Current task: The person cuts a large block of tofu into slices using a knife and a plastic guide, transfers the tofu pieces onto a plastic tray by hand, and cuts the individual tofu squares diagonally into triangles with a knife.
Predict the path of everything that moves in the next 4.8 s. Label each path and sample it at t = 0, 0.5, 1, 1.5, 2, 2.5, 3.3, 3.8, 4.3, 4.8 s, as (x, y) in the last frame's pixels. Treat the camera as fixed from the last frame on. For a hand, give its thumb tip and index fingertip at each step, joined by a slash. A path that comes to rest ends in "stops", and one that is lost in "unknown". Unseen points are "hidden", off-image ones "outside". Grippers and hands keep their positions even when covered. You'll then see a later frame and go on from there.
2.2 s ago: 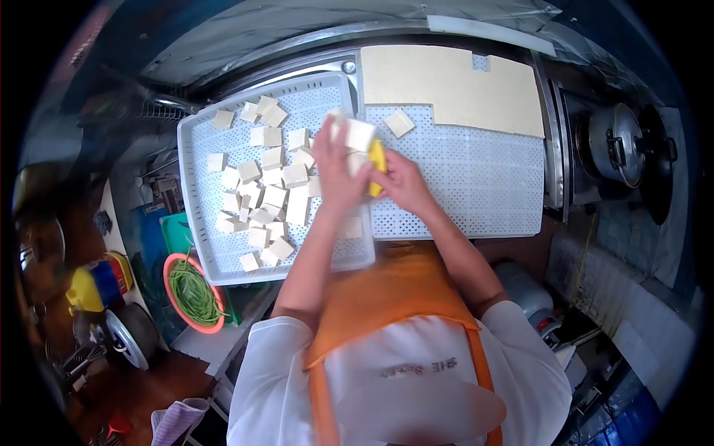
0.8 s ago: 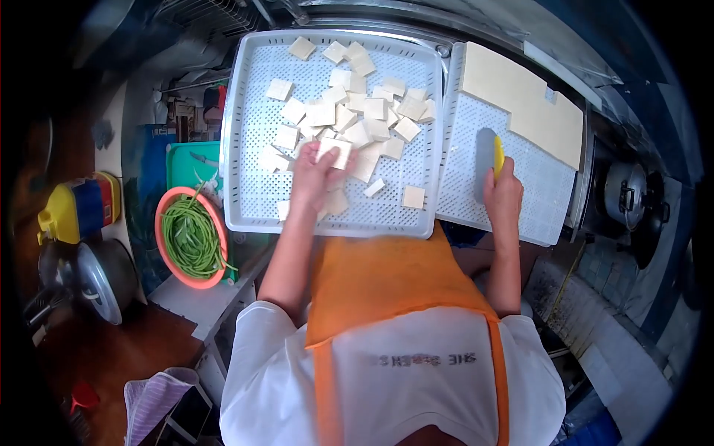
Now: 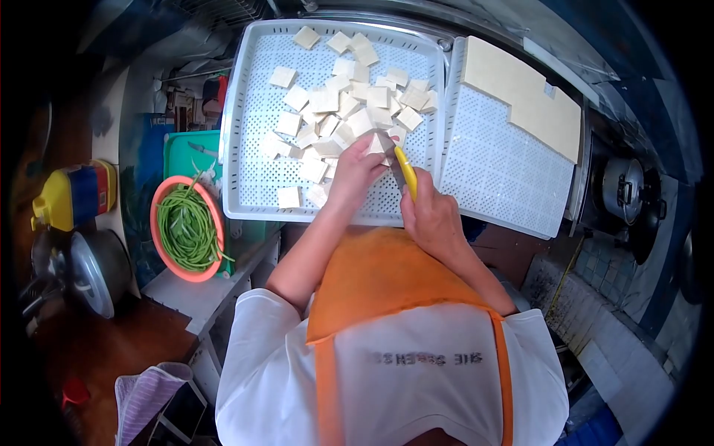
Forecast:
yellow-handled knife: (403, 172) (413, 166) (465, 164) (476, 168) (447, 174) (413, 178) (444, 178) (467, 174) (428, 179) (421, 176)
tofu square: (379, 145) (382, 150) (382, 158) (390, 153) (405, 204) stops
small tofu piece: hidden hidden hidden hidden (383, 171) (390, 157) (376, 170) (369, 178) stops
tofu square: (416, 186) (416, 186) (416, 186) (416, 186) (416, 186) (416, 186) (416, 186) (423, 180) (404, 155) (406, 158)
left hand: (383, 155)/(389, 135) (376, 155)/(388, 133) (382, 156)/(391, 141) (381, 159)/(396, 133) (384, 181)/(380, 168) (386, 162)/(390, 148) (389, 181)/(393, 168) (420, 187)/(426, 173) (406, 160)/(413, 149) (410, 166)/(417, 158)
right hand: (407, 193)/(413, 174) (415, 187)/(424, 167) (461, 176)/(474, 163) (472, 178)/(485, 168) (448, 188)/(458, 175) (417, 200)/(424, 182) (448, 192)/(457, 179) (466, 189)/(476, 178) (430, 201)/(439, 185) (423, 199)/(430, 186)

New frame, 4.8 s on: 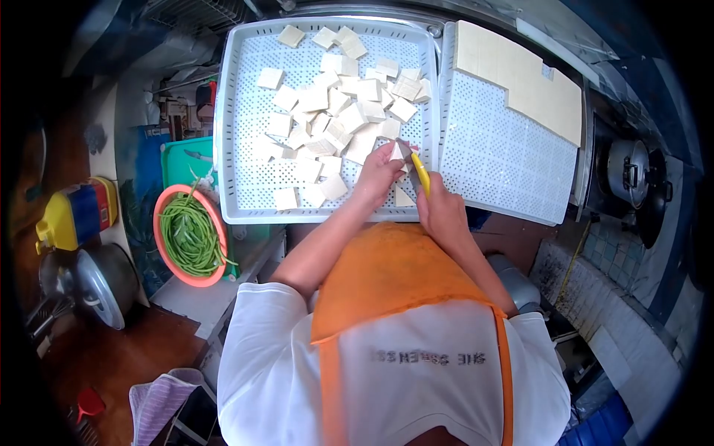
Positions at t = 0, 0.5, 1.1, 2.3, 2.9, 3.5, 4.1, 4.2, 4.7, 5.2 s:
yellow-handled knife: (416, 169) (431, 168) (419, 166) (428, 175) (409, 177) (410, 181) (433, 170) (431, 168) (413, 171) (424, 177)
tofu square: (400, 152) (399, 169) stops
tofu square: (351, 118) (354, 111) (394, 148) hidden hidden hidden hidden hidden hidden hidden
tofu square: (337, 134) (337, 134) (337, 134) (333, 131) (390, 159) (394, 167) hidden hidden hidden hidden
tofu square: hidden hidden (367, 112) (367, 112) (367, 112) (367, 112) (367, 107) (383, 130) (394, 147) hidden
left hand: (405, 160)/(412, 151) (355, 116)/(346, 101) (392, 149)/(386, 139) (337, 148)/(346, 129) (390, 162)/(401, 148) (396, 173)/(405, 164) (371, 114)/(370, 101) (379, 128)/(378, 117) (393, 152)/(397, 137) (386, 121)/(388, 115)
right hand: (420, 193)/(426, 179) (434, 184)/(442, 171) (423, 187)/(430, 171) (432, 189)/(441, 176) (419, 200)/(422, 183) (418, 203)/(423, 190) (436, 187)/(445, 175) (432, 186)/(442, 174) (418, 192)/(424, 179) (427, 195)/(435, 183)

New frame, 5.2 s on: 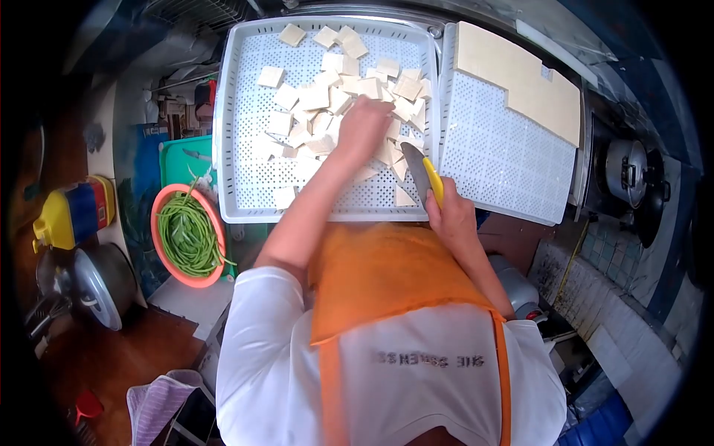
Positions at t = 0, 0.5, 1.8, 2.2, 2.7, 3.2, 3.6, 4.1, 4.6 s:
yellow-handled knife: (425, 176) (429, 162) (419, 174) (423, 162) (410, 162) (417, 173) (425, 175) (410, 164) (395, 167)
tofu square: (369, 107) (391, 139) hidden hidden hidden hidden hidden hidden hidden
tofu square: hidden (366, 110) (365, 107) (385, 140) (389, 142) hidden hidden hidden hidden
tofu square: hidden hidden hidden hidden hidden hidden (358, 134) (380, 143) (380, 144)
left hand: (387, 120)/(389, 114) (392, 143)/(389, 128) (374, 126)/(376, 125) (384, 139)/(384, 130) (390, 146)/(390, 130) (363, 124)/(364, 120) (360, 154)/(367, 151) (380, 144)/(384, 131) (382, 154)/(388, 138)
right hand: (428, 194)/(437, 182) (430, 183)/(440, 169) (427, 195)/(433, 184) (426, 182)/(434, 168) (413, 185)/(421, 171) (419, 190)/(429, 178) (431, 191)/(438, 180) (413, 186)/(420, 171) (401, 192)/(407, 180)

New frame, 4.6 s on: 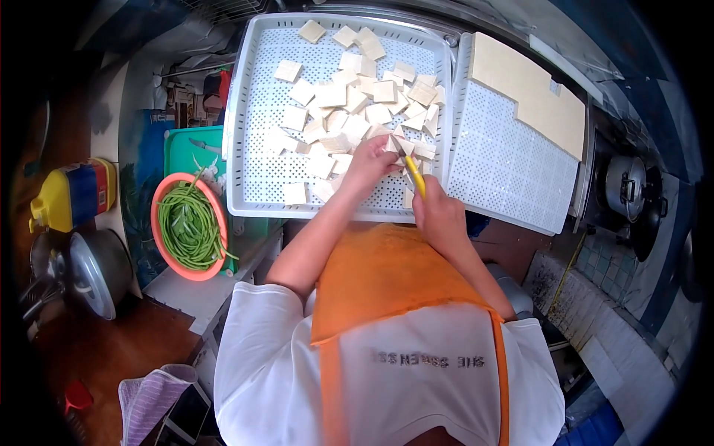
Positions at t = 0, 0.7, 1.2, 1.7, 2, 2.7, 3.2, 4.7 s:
yellow-handled knife: (411, 169) (425, 173) (412, 173) (426, 178) (427, 173) (412, 174) (426, 174) (423, 181)
tofu square: (336, 144) (368, 144) (392, 149) hidden hidden hidden hidden hidden
tofu square: (355, 128) (355, 128) (355, 128) (352, 128) (358, 143) (391, 153) hidden hidden
left hand: (397, 156)/(403, 141) (369, 153)/(366, 138) (392, 157)/(397, 142) (356, 144)/(364, 135) (359, 147)/(360, 136) (392, 159)/(392, 139) (324, 138)/(319, 112) (339, 163)/(341, 156)
right hand: (414, 194)/(422, 183) (428, 191)/(436, 179) (417, 196)/(424, 183) (429, 197)/(437, 186) (430, 193)/(439, 180) (415, 198)/(424, 188) (428, 190)/(438, 181) (428, 200)/(436, 190)

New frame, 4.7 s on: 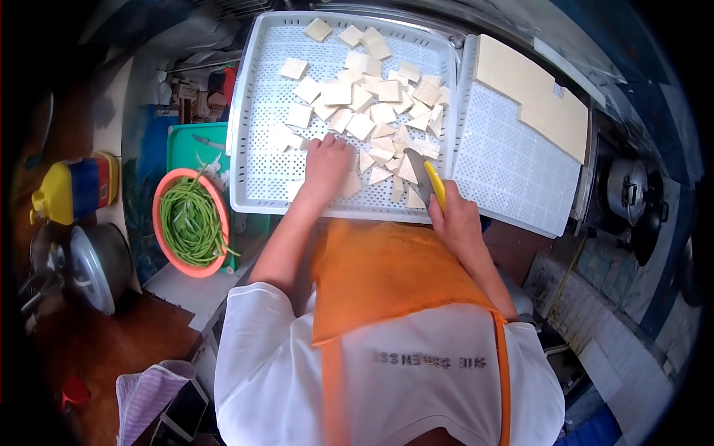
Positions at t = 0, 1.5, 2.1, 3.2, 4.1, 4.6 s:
yellow-handled knife: (427, 181) (419, 176) (386, 177) (393, 180) (352, 173) (338, 172)
tofu square: (349, 184) (350, 180) (357, 160) hidden hidden hidden
tofu square: hidden (321, 145) (321, 145) (321, 147) (334, 153) (331, 155)
left hand: (343, 161)/(345, 155) (351, 179)/(351, 163) (361, 153)/(363, 148) (323, 151)/(324, 138) (333, 158)/(334, 141) (331, 163)/(335, 145)
right hand: (432, 199)/(440, 189) (422, 193)/(432, 179) (395, 199)/(398, 182) (403, 196)/(408, 186) (367, 193)/(369, 182) (358, 189)/(361, 186)

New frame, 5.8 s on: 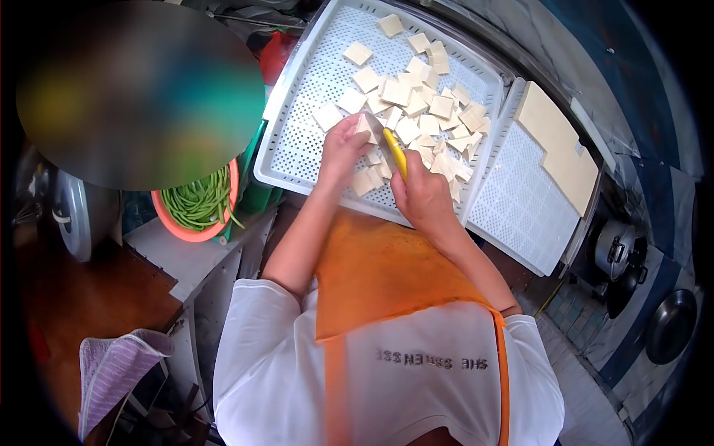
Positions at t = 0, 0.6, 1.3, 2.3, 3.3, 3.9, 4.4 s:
yellow-handled knife: (389, 148) (383, 143) (345, 150) (359, 154) (382, 137) (346, 141) (334, 137)
tofu square: (351, 101) hidden hidden (343, 134) hidden hidden hidden
left hand: (368, 133)/(367, 115) (358, 132)/(365, 122) (311, 151)/(305, 138) (341, 139)/(345, 122) (337, 126)/(330, 111) (330, 129)/(335, 109) (320, 132)/(324, 115)
right hand: (396, 172)/(404, 163) (388, 173)/(392, 149) (359, 163)/(357, 137) (375, 179)/(375, 166) (389, 158)/(396, 143) (360, 163)/(364, 153) (347, 155)/(351, 139)

